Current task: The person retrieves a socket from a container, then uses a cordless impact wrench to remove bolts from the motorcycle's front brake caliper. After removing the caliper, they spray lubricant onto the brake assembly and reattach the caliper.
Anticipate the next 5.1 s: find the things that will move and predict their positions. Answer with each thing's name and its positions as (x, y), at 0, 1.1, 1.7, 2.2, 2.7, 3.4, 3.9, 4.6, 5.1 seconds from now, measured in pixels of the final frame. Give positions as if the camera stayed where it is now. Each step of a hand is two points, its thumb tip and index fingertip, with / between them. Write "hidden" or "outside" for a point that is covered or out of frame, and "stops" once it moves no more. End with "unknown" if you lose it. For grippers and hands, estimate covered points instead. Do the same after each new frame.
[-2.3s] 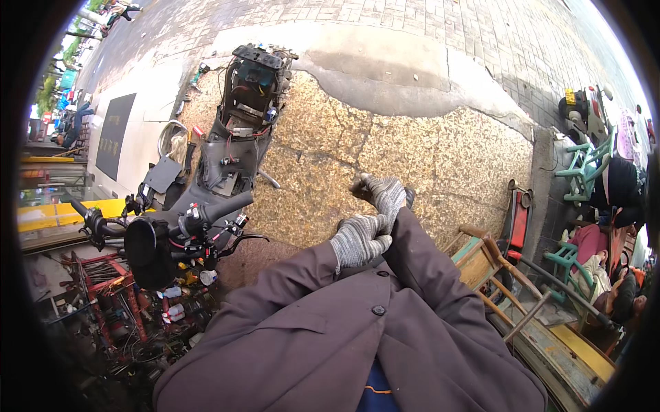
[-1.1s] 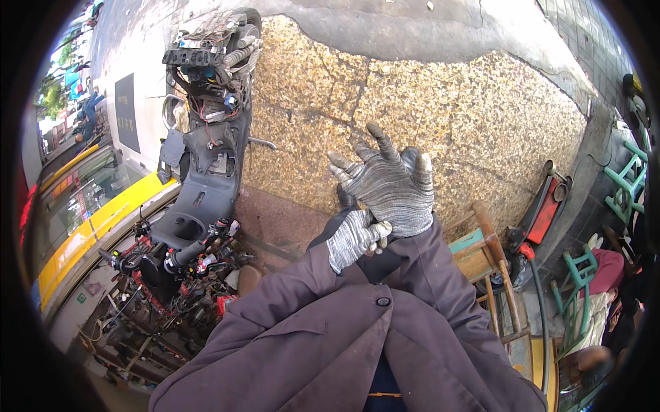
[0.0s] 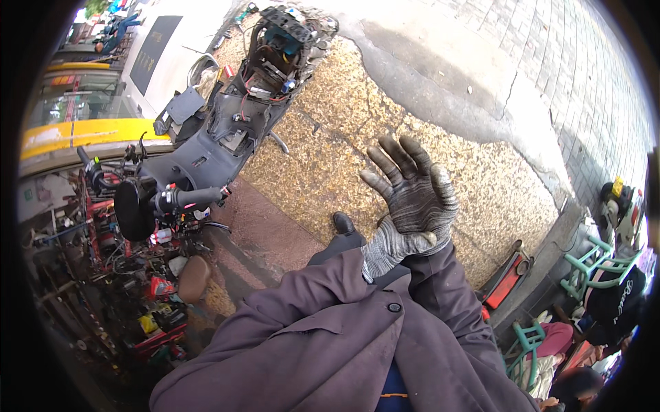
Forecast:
left hand: (425, 228)/(412, 194) (282, 214)/(287, 215) (254, 234)/(259, 233) (245, 181)/(247, 182) (263, 69)/(263, 70) (290, 22)/(293, 24) (298, 35)/(298, 38) stops
right hand: (440, 170)/(406, 141) (370, 178)/(373, 187) (370, 197)/(376, 201) (398, 157)/(403, 172) (435, 76)/(438, 86) outside/(387, 4) outside outside outside

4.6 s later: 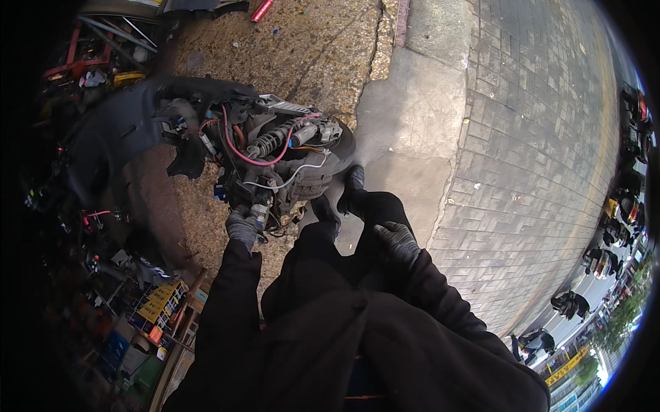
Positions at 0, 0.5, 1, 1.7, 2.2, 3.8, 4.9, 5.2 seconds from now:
left hand: (256, 207)/(254, 207) (246, 231)/(242, 229) (241, 240)/(235, 242) (244, 243)/(237, 245) (257, 219)/(252, 220) (233, 334)/(237, 333) (131, 274)/(131, 274) (150, 278)/(151, 276)
right hand: (374, 228)/(372, 232) (379, 201)/(381, 212) (390, 191)/(393, 201) (392, 187)/(395, 198) (396, 178)/(399, 187) (213, 275)/(220, 272) (143, 268)/(150, 268) (167, 274)/(171, 272)

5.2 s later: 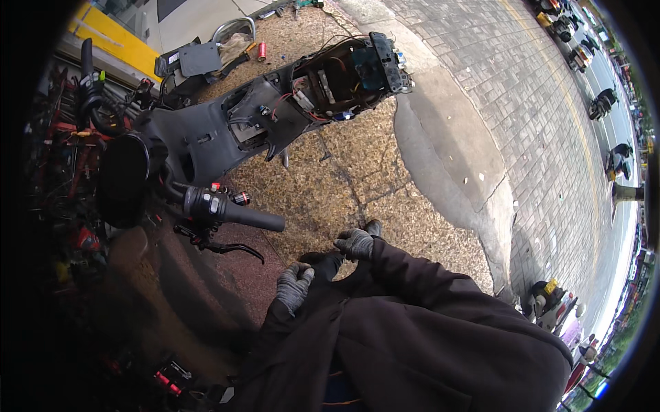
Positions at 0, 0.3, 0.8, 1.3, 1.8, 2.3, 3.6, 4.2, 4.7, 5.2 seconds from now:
left hand: (310, 271)/(309, 270) (358, 240)/(358, 240) (377, 232)/(376, 234) (392, 225)/(389, 226) (385, 228)/(384, 228) (395, 94)/(393, 91) (387, 35)/(368, 36) (370, 45)/(363, 57) (374, 49)/(365, 58) (375, 49)/(367, 59)
right hand: (335, 241)/(337, 244) (376, 234)/(373, 238) (379, 237)/(375, 239) (407, 232)/(397, 235) (386, 238)/(382, 239) (461, 214)/(457, 216) (409, 43)/(410, 47) (397, 43)/(399, 48) (388, 36)/(391, 40) (388, 38)/(391, 42)

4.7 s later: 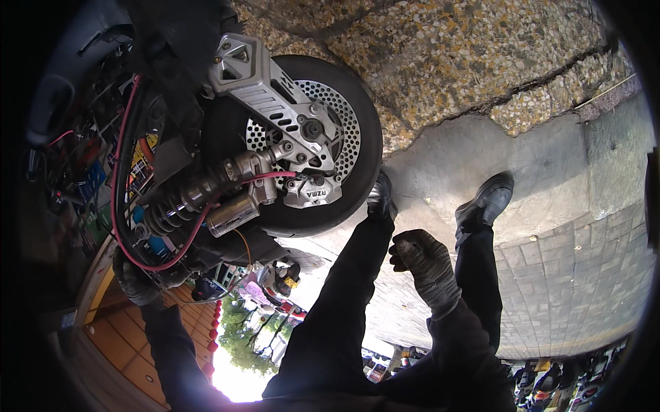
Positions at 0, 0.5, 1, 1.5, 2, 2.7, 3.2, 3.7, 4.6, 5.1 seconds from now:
left hand: (125, 265)/(119, 248) (124, 267)/(120, 249) (122, 267)/(120, 246) (123, 263)/(120, 244) (120, 261)/(119, 242) (121, 261)/(120, 242) (121, 263)/(120, 244) (128, 265)/(125, 246) (158, 226)/(138, 214) (239, 284)/(235, 279)
right hand: (400, 244)/(395, 241) (401, 239)/(395, 237) (396, 241)/(391, 236) (393, 242)/(389, 238) (392, 244)/(388, 237) (392, 245)/(387, 237) (396, 242)/(390, 234) (401, 234)/(396, 233) (389, 321)/(390, 321) (357, 330)/(369, 328)

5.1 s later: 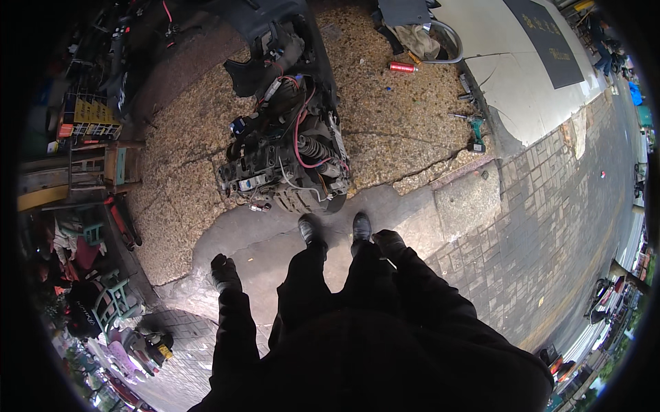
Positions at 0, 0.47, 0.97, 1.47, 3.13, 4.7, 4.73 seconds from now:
left hand: (231, 257)/(226, 252) (261, 287)/(256, 283) (220, 294)/(223, 298) (170, 260)/(172, 260) (111, 85)/(112, 87) outside outside
right hand: (371, 238)/(372, 243) (370, 234)/(373, 237) (286, 214)/(293, 217) (217, 178)/(224, 181) (136, 12)/(138, 16) outside outside

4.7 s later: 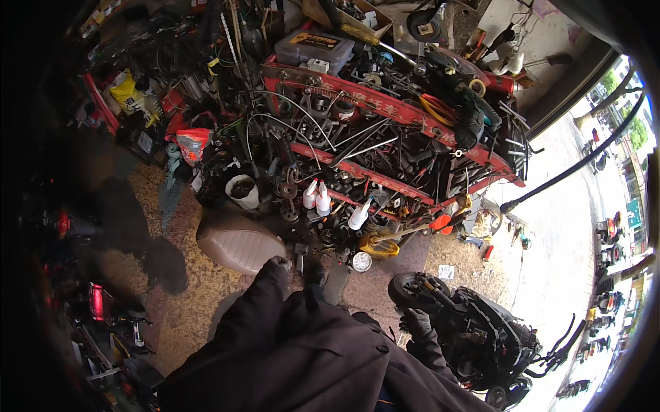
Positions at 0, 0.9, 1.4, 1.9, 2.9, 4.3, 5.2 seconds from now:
small round clear container of bits: (343, 108) (353, 105) (359, 104) (349, 114) (367, 229) (379, 242) (372, 235)
slim bronze-colored socket bit: hidden hidden hidden hidden (369, 225) (435, 256) (426, 262)
left hand: (287, 262)/(285, 264) (278, 270)/(278, 274) (251, 307)/(254, 310) (247, 298)/(247, 300) (358, 250)/(348, 206) (371, 264)/(362, 215) (365, 242)/(363, 214)
right hand: (408, 308)/(405, 312) (391, 190)/(392, 188) (353, 120)/(351, 117) (350, 128)/(353, 125) (404, 254)/(407, 243) (430, 264)/(427, 253) (428, 270)/(419, 265)

